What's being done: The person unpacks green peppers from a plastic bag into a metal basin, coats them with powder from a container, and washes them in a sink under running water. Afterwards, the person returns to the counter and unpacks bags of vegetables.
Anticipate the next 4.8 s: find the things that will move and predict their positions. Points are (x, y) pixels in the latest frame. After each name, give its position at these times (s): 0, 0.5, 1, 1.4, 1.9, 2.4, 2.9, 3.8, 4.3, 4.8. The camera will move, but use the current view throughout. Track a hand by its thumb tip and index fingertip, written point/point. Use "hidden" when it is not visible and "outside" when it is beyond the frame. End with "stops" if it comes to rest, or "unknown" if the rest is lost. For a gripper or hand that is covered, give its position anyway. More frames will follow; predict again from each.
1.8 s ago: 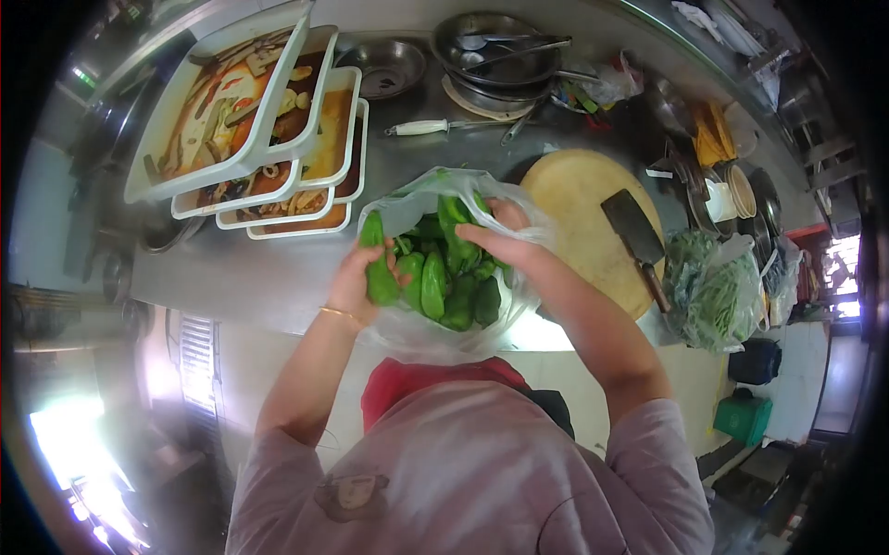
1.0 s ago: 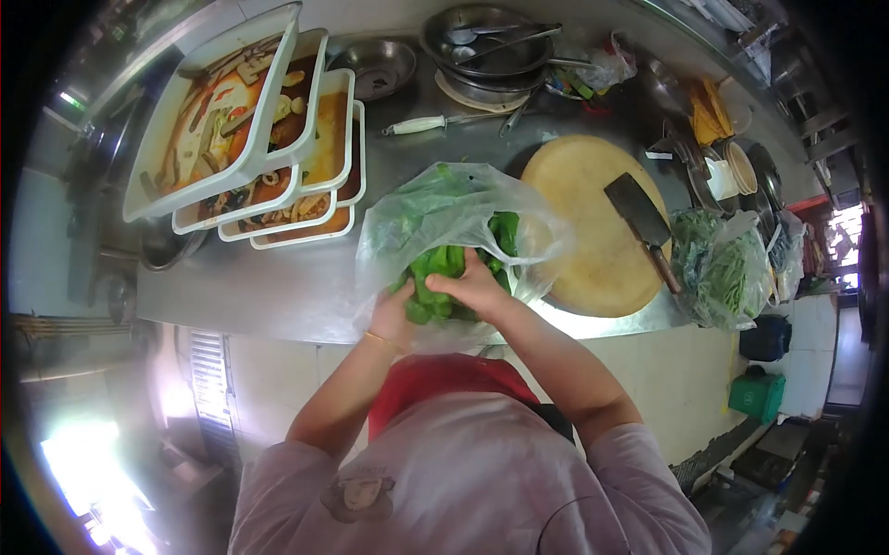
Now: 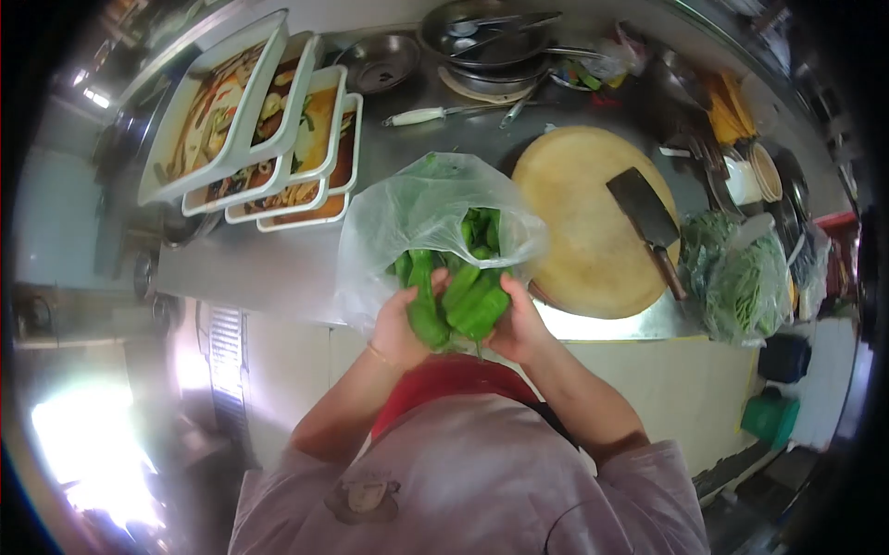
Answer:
clear plastic bag of green peppers: (438, 229) (438, 229) (438, 229) (438, 229) (438, 229) (437, 231) (418, 237) (441, 227) stops
round metal basin: (187, 229) (187, 229) (187, 229) (171, 208) (173, 238) (190, 246) stops
bunch of green peppers: (456, 305) (357, 347) (193, 220) (204, 227) (204, 227) (204, 227) (204, 227) (204, 227) (204, 227) hidden
small green pepper: hidden hidden hidden hidden hidden hidden hidden (347, 278) (182, 271) hidden
large green pepper: hidden hidden hidden hidden hidden hidden hidden (430, 290) (194, 271) (166, 238)
left hand: (410, 283)/(444, 273) (285, 346)/(319, 324) (148, 230)/(162, 217) (192, 259)/(192, 252) (219, 304)/(208, 283) (404, 206)/(401, 192) (332, 188)/(342, 181) (341, 280)/(342, 257) (165, 275)/(172, 262) (241, 307)/(240, 289)
right hand: (499, 274)/(464, 275) (331, 354)/(327, 330) (158, 208)/(169, 210) (234, 305)/(240, 291) (393, 313)/(397, 303) (467, 173)/(454, 131) (413, 237)/(412, 184) (468, 310)/(452, 287) (199, 279)/(209, 275) (307, 302)/(315, 299)

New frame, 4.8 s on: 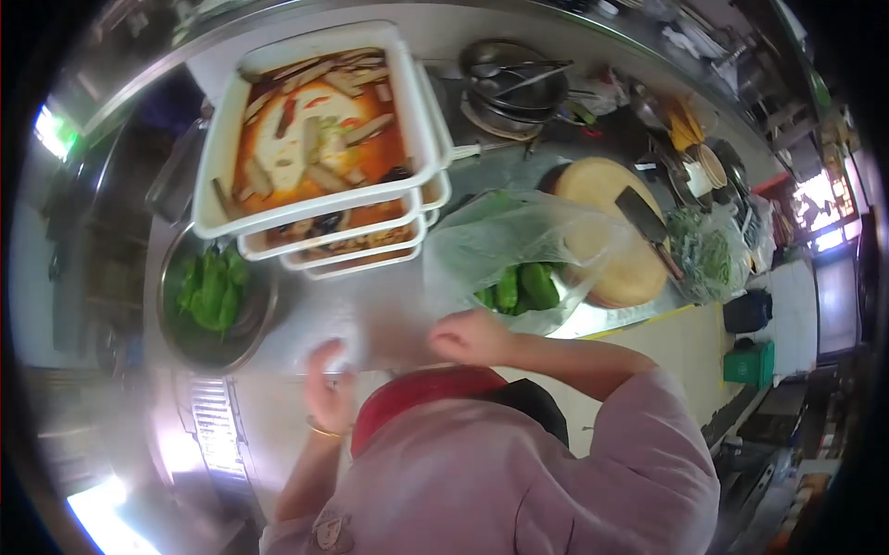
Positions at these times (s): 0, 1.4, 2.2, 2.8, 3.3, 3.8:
green pepper: hidden (499, 190) (498, 208) (356, 304) hidden hidden
long green pepper: hidden (513, 191) (542, 195) (370, 307) hidden hidden
left hand: (348, 368)/(341, 346) (491, 193)/(496, 182) (477, 192)/(493, 191) (329, 298)/(329, 280) (221, 301)/(201, 290) (544, 321)/(528, 320)
right hand: (437, 343)/(438, 339) (521, 207)/(516, 191) (539, 191)/(528, 188) (522, 229)/(515, 225) (537, 204)/(537, 189) (542, 205)/(539, 201)

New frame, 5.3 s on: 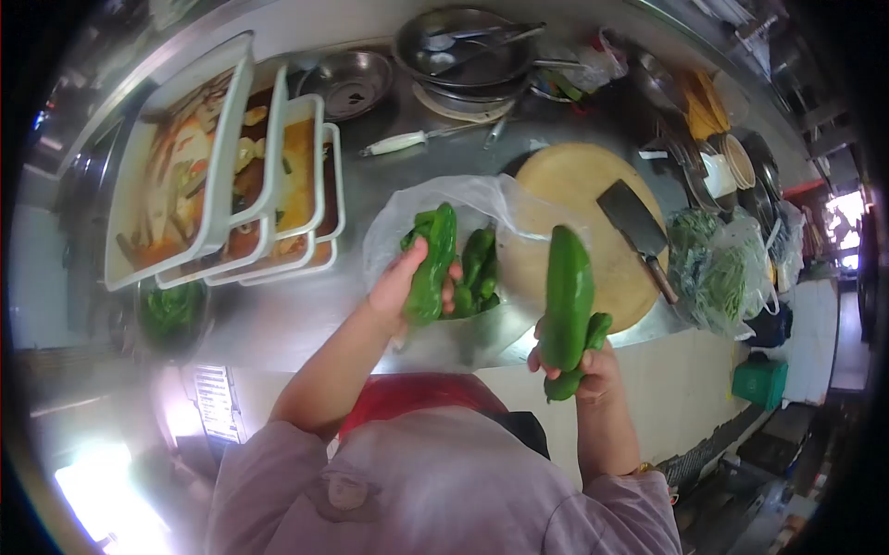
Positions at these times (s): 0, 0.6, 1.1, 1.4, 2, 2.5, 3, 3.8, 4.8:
clear plastic bag of green peppers: (451, 257) (451, 257) (451, 257) (451, 257) (445, 270) (449, 279) (433, 273) (422, 262) (431, 264)
wrinkled green pepper: (433, 264) (178, 372) hidden hidden hidden hidden hidden hidden hidden
pair of green peppers: (568, 312) (225, 372) hidden hidden hidden hidden hidden hidden hidden
pair of green peppers: hidden hidden hidden hidden hidden (509, 201) (476, 261) (421, 176) (625, 265)
handful of green peppers: hidden hidden hidden hidden hidden hidden hidden (398, 265) (375, 264)
left hand: (422, 242)/(449, 248) (169, 371)/(174, 353) (204, 359)/(204, 350) (339, 369)/(346, 360) (456, 346)/(437, 319) (490, 393)/(494, 379) (401, 288)/(384, 287) (383, 277)/(380, 235) (353, 256)/(390, 246)
right hand: (588, 363)/(548, 317) (226, 377)/(227, 371) (253, 367)/(253, 359) (468, 296)/(464, 288) (468, 270)/(456, 251) (489, 221)/(479, 196) (473, 292)/(460, 253) (427, 192)/(425, 151) (633, 285)/(629, 215)

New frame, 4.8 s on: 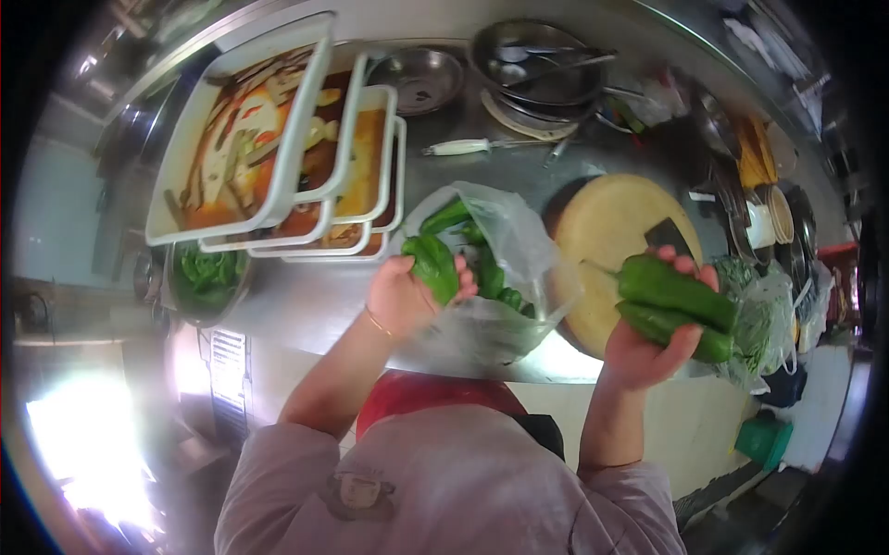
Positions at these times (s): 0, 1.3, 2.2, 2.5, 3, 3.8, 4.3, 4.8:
clear plastic bag of green peppers: (483, 275) (483, 275) (460, 286) (460, 286) (462, 290) (468, 278) stops
small green pepper: hidden hidden hidden hidden (399, 275) (285, 367) hidden hidden
green pepper: hidden hidden hidden hidden (436, 308) (331, 361) hidden hidden
left hand: (413, 255)/(450, 250) (415, 357)/(433, 337) (421, 336)/(405, 326) (417, 317)/(412, 303) (405, 299)/(382, 271) (281, 380)/(286, 352) (190, 324)/(187, 311) (331, 373)/(337, 364)
right hand: (679, 328)/(684, 261) (405, 365)/(411, 344) (485, 251)/(477, 233) (435, 307)/(424, 287) (438, 297)/(432, 280) (321, 353)/(320, 343) (236, 317)/(239, 286) (448, 366)/(436, 350)

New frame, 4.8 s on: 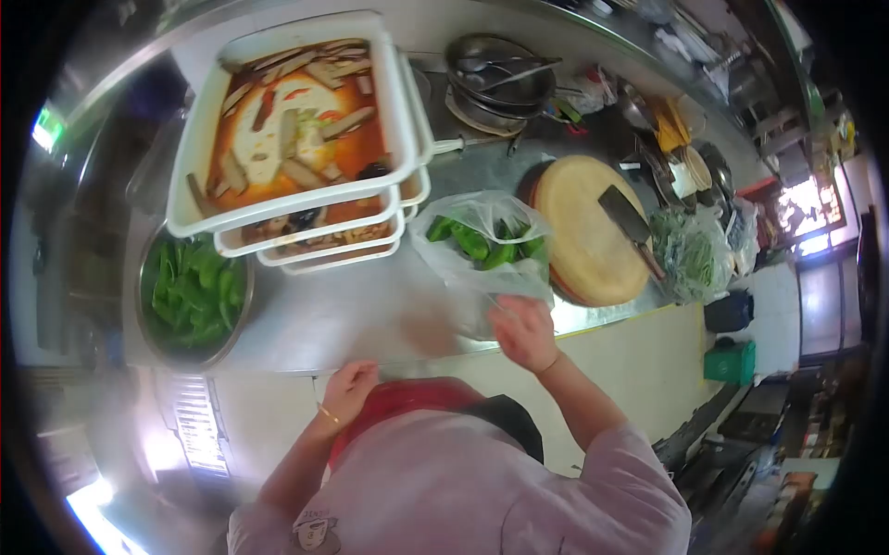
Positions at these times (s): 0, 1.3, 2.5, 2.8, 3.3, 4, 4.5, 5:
clear plastic bag of green peppers: (483, 247) (516, 245) (487, 248) (489, 248) (514, 234) (546, 241) (500, 251) (483, 245)
pair of green peppers: hidden (488, 298) (215, 302) (204, 297) hidden hidden hidden hidden
left hand: (375, 376)/(375, 366) (502, 343)/(516, 337) (402, 348)/(400, 346) (421, 352)/(418, 349) (512, 275)/(512, 255) (569, 238)/(572, 215) (518, 262)/(515, 260) (412, 347)/(417, 338)
right hand: (504, 322)/(498, 306) (493, 294)/(488, 290) (265, 366)/(261, 341) (385, 351)/(367, 327) (568, 236)/(572, 222) (606, 263)/(595, 266) (592, 196)/(577, 185) (563, 271)/(574, 249)

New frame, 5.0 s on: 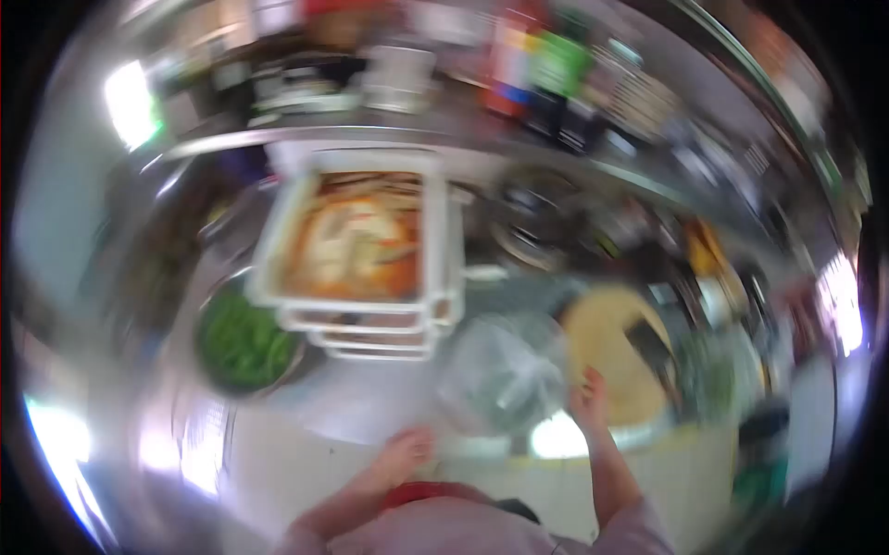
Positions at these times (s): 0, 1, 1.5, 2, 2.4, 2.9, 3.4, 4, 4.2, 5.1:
white plastic tub of powder: hidden hidden hidden (786, 80) (786, 80) (786, 80) (803, 97) (787, 297) (692, 376) (699, 375)
round yellowish tub lid: hidden hidden hidden (791, 47) (791, 47) (791, 47) hidden (785, 198) (680, 328) (689, 313)
left hand: (421, 435)/(429, 430) (541, 538)/(535, 529) (623, 513)/(617, 507) (718, 466)/(718, 458) (725, 437)/(721, 432) unknown
right hand: (570, 391)/(583, 371) outside outside (743, 472)/(744, 467) (825, 347)/(833, 341) unknown

